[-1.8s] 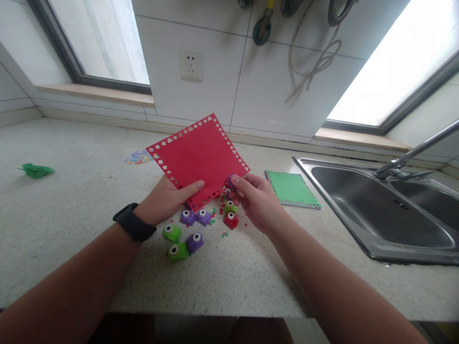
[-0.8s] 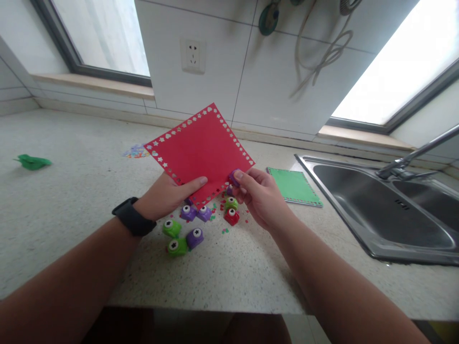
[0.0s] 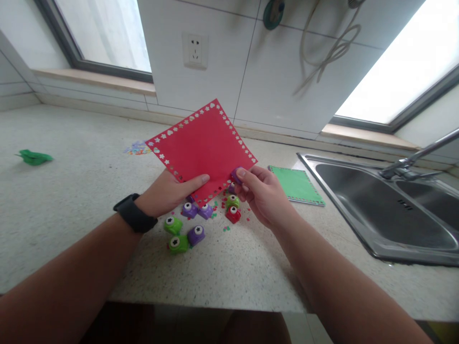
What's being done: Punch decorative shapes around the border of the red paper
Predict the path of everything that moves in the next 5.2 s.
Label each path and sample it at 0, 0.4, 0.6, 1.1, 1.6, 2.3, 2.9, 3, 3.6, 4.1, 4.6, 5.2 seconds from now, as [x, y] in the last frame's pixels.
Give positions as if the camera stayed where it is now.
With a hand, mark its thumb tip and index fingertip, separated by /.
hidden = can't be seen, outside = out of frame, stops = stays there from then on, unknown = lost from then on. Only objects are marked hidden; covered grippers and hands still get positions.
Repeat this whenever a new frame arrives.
red paper with punched border: [202, 151] [202, 151] [202, 151] [201, 149] [196, 146] [197, 148] [209, 153] [208, 152] [171, 117] stops
purple craft punch: [236, 176] [237, 176] [237, 175] [236, 176] [256, 165] [241, 186] [234, 185] [233, 185] [225, 184] hidden hidden hidden
purple craft punch: [196, 235] [196, 235] [196, 235] [196, 235] [196, 235] [196, 235] [196, 235] [196, 235] [196, 235] [200, 218] [199, 212] [200, 213]
purple craft punch: [205, 210] [205, 210] [205, 210] [205, 210] [205, 210] [205, 210] [205, 210] [205, 210] [205, 210] [195, 207] [196, 202] [203, 207]
purple craft punch: [189, 210] [189, 210] [189, 210] [189, 210] [189, 210] [189, 210] [189, 210] [189, 210] [189, 210] [187, 193] stops
left hand: [210, 176]/[211, 162] [211, 177]/[211, 167] [211, 176]/[211, 165] [211, 177]/[211, 164] [203, 170]/[203, 153] [199, 171]/[204, 164] [202, 173]/[207, 171] [203, 173]/[207, 171] [178, 146]/[180, 141] [174, 144]/[177, 144] stops
right hand: [236, 169]/[236, 179] [237, 170]/[236, 179] [236, 169]/[237, 179] [237, 169]/[239, 181] [260, 157]/[254, 168] [236, 189]/[240, 195] [231, 193]/[230, 196] [230, 193]/[229, 197] [219, 188]/[215, 174] [190, 225]/[185, 199] [195, 205]/[196, 203] [198, 206]/[191, 204]

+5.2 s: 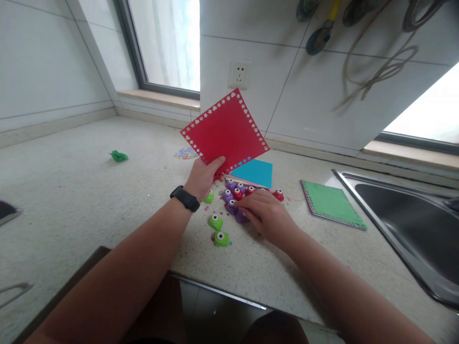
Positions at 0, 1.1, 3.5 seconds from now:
red paper with punched border: [225, 134] [228, 137] [230, 151]
purple craft punch: [241, 216] hidden [299, 177]
green craft punch: [215, 222] [219, 210] [223, 208]
left hand: [227, 157]/[225, 155] [229, 159]/[227, 155] [242, 174]/[238, 173]
right hand: [242, 209]/[235, 207] [222, 231]/[213, 219] [295, 184]/[303, 171]

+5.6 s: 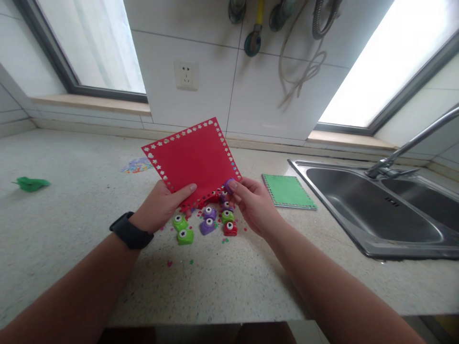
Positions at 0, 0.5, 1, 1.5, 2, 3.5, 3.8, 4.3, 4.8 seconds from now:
red paper with punched border: [194, 162] [193, 162] [194, 163] [193, 163] [194, 164] [189, 158] [191, 158] [198, 163] [208, 159]
purple craft punch: [230, 186] [230, 186] [230, 187] [229, 187] [229, 187] [234, 194] [232, 201] [233, 207] [233, 207]
left hand: [198, 185]/[202, 175] [197, 186]/[201, 172] [198, 186]/[201, 171] [199, 187]/[200, 170] [200, 188]/[202, 176] [189, 179]/[192, 172] [189, 180]/[191, 181] [193, 184]/[194, 183] [191, 182]/[192, 194]
right hand: [229, 181]/[226, 186] [229, 182]/[227, 189] [228, 182]/[226, 188] [228, 182]/[227, 188] [227, 182]/[227, 187] [231, 190]/[231, 191] [230, 199]/[233, 204] [240, 175]/[233, 187] [238, 176]/[238, 186]

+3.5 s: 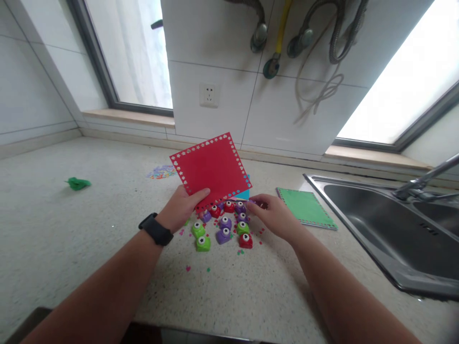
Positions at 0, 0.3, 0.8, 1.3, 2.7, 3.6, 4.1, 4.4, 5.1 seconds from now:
red paper with punched border: [212, 170] [214, 170] [219, 175] [230, 173] [217, 176] [199, 168] [197, 168] [194, 169] [191, 170]
purple craft punch: [250, 206] [248, 213] [249, 220] stops
red craft punch: [245, 241] [245, 241] [245, 241] [245, 241] [245, 241] [245, 241] [247, 213] [252, 192] [249, 196]
left hand: [211, 190]/[212, 183] [212, 190]/[211, 191] [215, 195]/[214, 193] [213, 193]/[213, 204] [231, 205]/[225, 226] [218, 192]/[223, 206] [219, 191]/[217, 213] [222, 192]/[218, 215] [222, 195]/[215, 214]
right hand: [248, 202]/[247, 204] [246, 211]/[248, 216] [259, 189]/[250, 199] [258, 191]/[256, 199] [250, 195]/[245, 202] [245, 221]/[246, 222] [246, 219]/[249, 209] [260, 193]/[262, 192] [249, 204]/[251, 193]

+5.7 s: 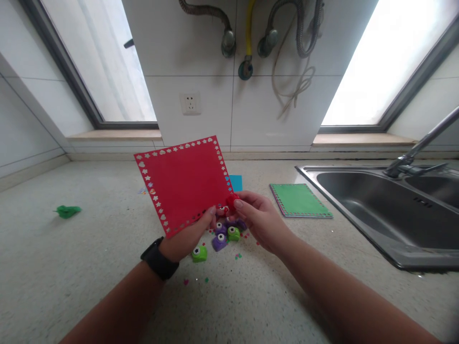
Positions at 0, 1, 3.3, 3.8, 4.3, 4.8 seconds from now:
red paper with punched border: [186, 183] [191, 180] [191, 180] [188, 179] [186, 178] [178, 178]
red craft punch: [233, 202] [228, 206] [225, 210] [227, 212] [227, 209] [246, 204]
right hand: [233, 202]/[227, 199] [228, 205]/[226, 207] [225, 208]/[228, 211] [225, 211]/[232, 212] [228, 207]/[232, 209] [242, 197]/[248, 201]

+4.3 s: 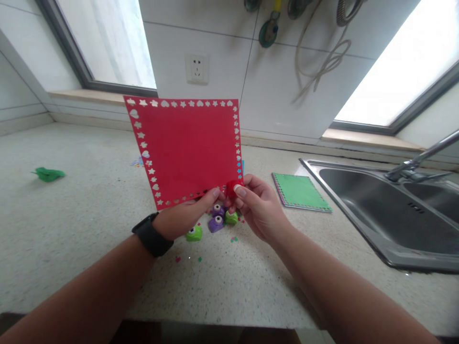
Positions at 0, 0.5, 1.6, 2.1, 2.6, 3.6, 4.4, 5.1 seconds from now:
red paper with punched border: [189, 150] [179, 149] [179, 148] [188, 151] [180, 149] [176, 148] [173, 146] [176, 152]
red craft punch: [233, 190] [249, 188] [252, 196] [252, 202] hidden hidden hidden hidden
green craft punch: [231, 217] [231, 217] [231, 217] [231, 217] [233, 218] [251, 178] [245, 183] [240, 187]
left hand: [219, 188]/[208, 208] [208, 178]/[200, 204] [208, 178]/[199, 204] [209, 183]/[200, 207] [206, 178]/[201, 203] [213, 180]/[204, 205] [214, 181]/[204, 204] [218, 188]/[206, 207]
right hand: [235, 188]/[238, 190] [247, 181]/[251, 186] [252, 196]/[254, 201] [248, 187]/[243, 189] [234, 222]/[235, 209] [247, 185]/[257, 174] [239, 192]/[248, 180] [235, 196]/[236, 185]

